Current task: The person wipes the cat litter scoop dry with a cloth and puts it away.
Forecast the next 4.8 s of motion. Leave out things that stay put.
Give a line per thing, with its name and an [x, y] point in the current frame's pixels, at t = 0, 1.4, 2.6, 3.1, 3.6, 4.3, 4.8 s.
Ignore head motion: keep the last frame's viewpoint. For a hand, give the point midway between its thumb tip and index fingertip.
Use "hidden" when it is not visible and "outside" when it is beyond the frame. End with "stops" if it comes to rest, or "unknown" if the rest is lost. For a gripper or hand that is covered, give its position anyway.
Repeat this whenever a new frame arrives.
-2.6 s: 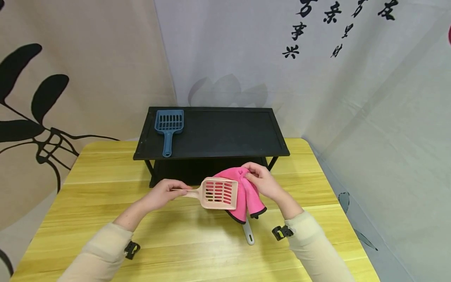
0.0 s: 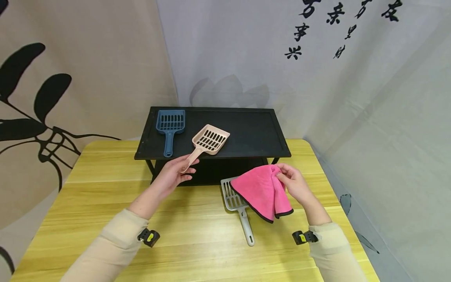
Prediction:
peach litter scoop: [205, 144] [204, 137] [200, 128] stops
pink cloth with black trim: [264, 191] [264, 193] [265, 194] [266, 193] [268, 193] [274, 193] [277, 195]
left hand: [188, 157] [198, 164] [200, 160] [201, 162] [211, 186] [221, 204] [228, 211]
right hand: [270, 172] [270, 174] [271, 175] [272, 174] [273, 173] [280, 174] [284, 176]

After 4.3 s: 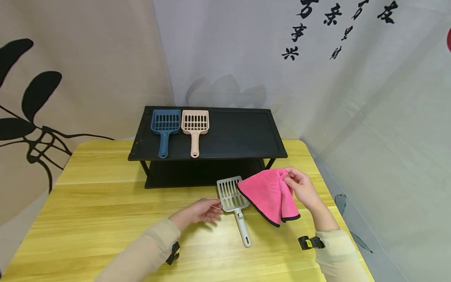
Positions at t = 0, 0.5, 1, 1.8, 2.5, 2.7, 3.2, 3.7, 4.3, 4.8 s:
white litter scoop: [235, 204] [236, 205] [235, 204] [235, 204] [226, 201] [226, 204] [221, 205] [217, 204] [220, 205] [219, 201]
pink cloth with black trim: [271, 194] [274, 196] [274, 197] [274, 196] [272, 195] [272, 195] [274, 196] [273, 196] [267, 200] [257, 201]
left hand: [217, 205] [224, 212] [220, 208] [228, 210] [219, 212] [217, 213] [207, 210] [201, 209] [201, 209] [203, 205]
right hand: [277, 175] [280, 177] [281, 178] [282, 178] [279, 177] [280, 177] [280, 177] [280, 178] [267, 181] [250, 184]

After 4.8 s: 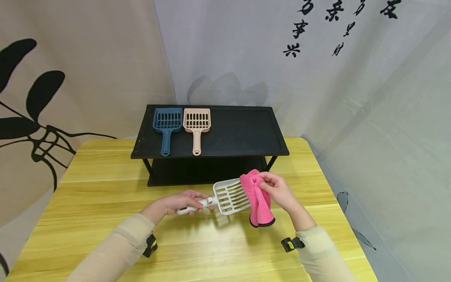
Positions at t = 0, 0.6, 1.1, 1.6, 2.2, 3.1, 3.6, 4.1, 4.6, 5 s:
pink cloth with black trim: [259, 198] [249, 209] [252, 209] [265, 201] [269, 198] [244, 199] [257, 199] [267, 193] [263, 197] [241, 212]
right hand: [252, 182] [226, 201] [229, 210] [244, 202] [262, 180] [228, 188] [239, 187] [264, 177] [257, 179] [226, 191]

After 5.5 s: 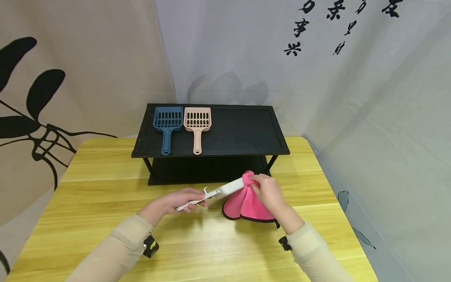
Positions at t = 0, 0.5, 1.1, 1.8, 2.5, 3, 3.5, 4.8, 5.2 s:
white litter scoop: [222, 191] [221, 191] [223, 205] [222, 204] [229, 206] [229, 201] [229, 194] [235, 152] [234, 146]
pink cloth with black trim: [249, 201] [264, 192] [256, 191] [258, 200] [240, 194] [255, 192] [266, 192] [275, 196] [274, 197]
left hand: [203, 199] [200, 198] [206, 206] [204, 204] [210, 205] [207, 201] [207, 196] [216, 163] [219, 156]
right hand: [245, 182] [263, 173] [245, 176] [240, 188] [236, 185] [243, 181] [260, 176] [281, 177] [280, 177]

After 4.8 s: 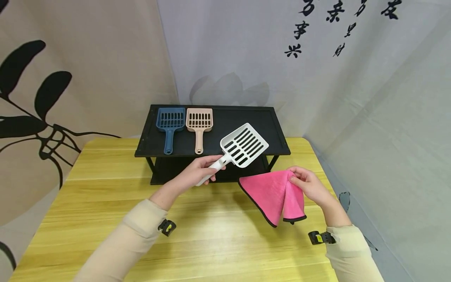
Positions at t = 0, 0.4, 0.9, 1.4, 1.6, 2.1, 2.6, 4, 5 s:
white litter scoop: [235, 152] [235, 146] [233, 143] [233, 143] [233, 143] [234, 141] [233, 134] [230, 124] [230, 125]
pink cloth with black trim: [276, 195] [274, 196] [274, 197] [274, 197] [275, 197] [273, 198] [273, 198] [273, 198] [288, 197]
left hand: [217, 162] [221, 156] [222, 151] [221, 158] [219, 165] [223, 167] [228, 163] [229, 160] [210, 171]
right hand: [282, 176] [280, 177] [280, 178] [281, 178] [281, 178] [280, 179] [279, 179] [280, 180] [293, 180]

